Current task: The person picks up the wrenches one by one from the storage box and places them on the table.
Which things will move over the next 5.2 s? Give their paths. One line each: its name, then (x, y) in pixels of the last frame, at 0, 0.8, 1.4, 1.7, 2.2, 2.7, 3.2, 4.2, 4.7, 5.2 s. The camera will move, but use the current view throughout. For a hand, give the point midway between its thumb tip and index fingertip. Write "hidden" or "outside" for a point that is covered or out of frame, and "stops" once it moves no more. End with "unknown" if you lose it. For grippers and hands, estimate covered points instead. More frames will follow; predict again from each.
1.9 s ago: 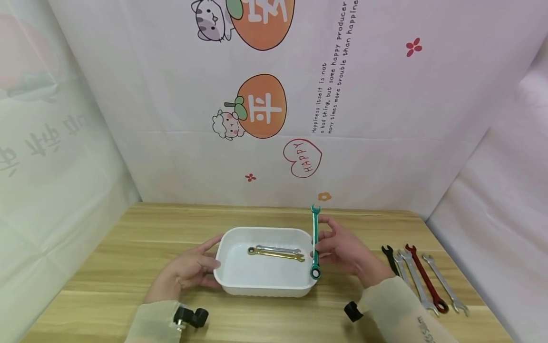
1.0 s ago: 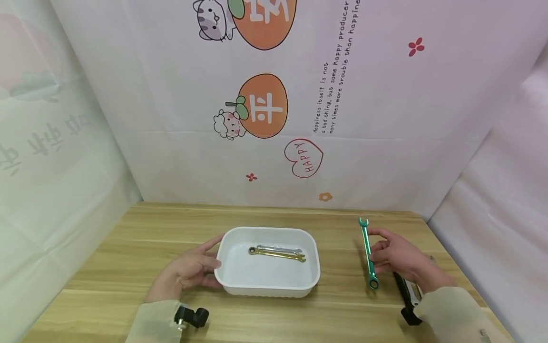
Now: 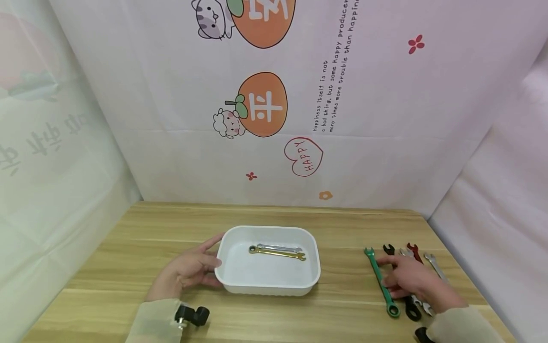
gold combination wrench: (277, 252) (277, 252) (277, 252) (277, 252) (277, 252) (277, 252) (277, 262) (276, 266) (277, 258) (280, 250)
right hand: (385, 272) (386, 269) (391, 267) (385, 253) (320, 216) (276, 231) (272, 244) (280, 259) (280, 253) (283, 232)

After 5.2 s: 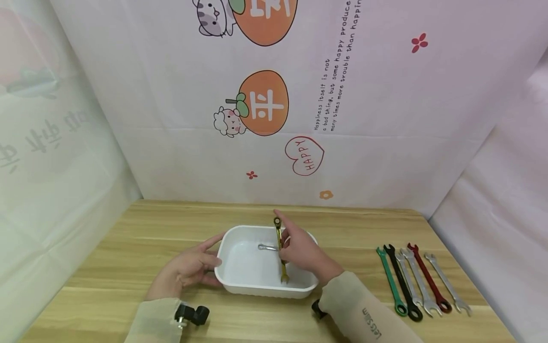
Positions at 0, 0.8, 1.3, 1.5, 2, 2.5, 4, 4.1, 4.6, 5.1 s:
gold combination wrench: (281, 250) (286, 242) (291, 224) (295, 220) (300, 219) (300, 219) (317, 235) (321, 234) (352, 238) (369, 263)
right hand: (283, 231) (310, 214) (321, 228) (320, 230) (309, 227) (307, 231) (323, 225) (327, 224) (359, 226) (375, 249)

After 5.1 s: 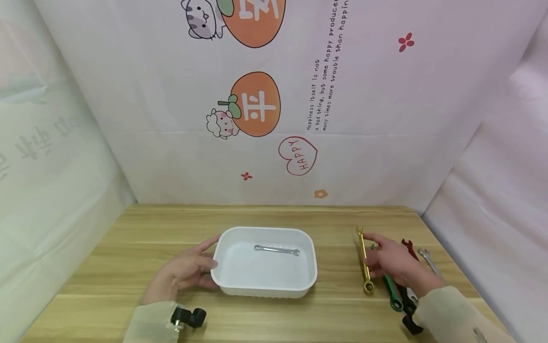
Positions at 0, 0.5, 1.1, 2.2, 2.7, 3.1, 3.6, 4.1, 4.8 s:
gold combination wrench: (364, 260) (365, 275) stops
small silver combination wrench: (277, 250) (277, 250) (277, 250) (277, 250) (277, 250) (275, 254) (276, 261) stops
right hand: (370, 247) (371, 263) (370, 257) (361, 234) (282, 227) (274, 232) (279, 250) stops

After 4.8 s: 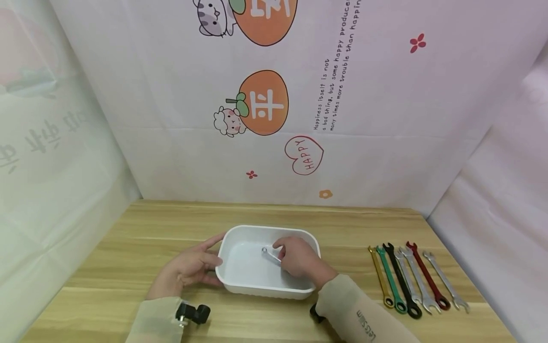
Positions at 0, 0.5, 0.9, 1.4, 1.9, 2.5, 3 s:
small silver combination wrench: (279, 261) (283, 248) (283, 230) (304, 219) (335, 220) (360, 254) (364, 267)
right hand: (284, 254) (286, 233) (299, 232) (311, 220) (342, 217) (365, 249) (370, 264)

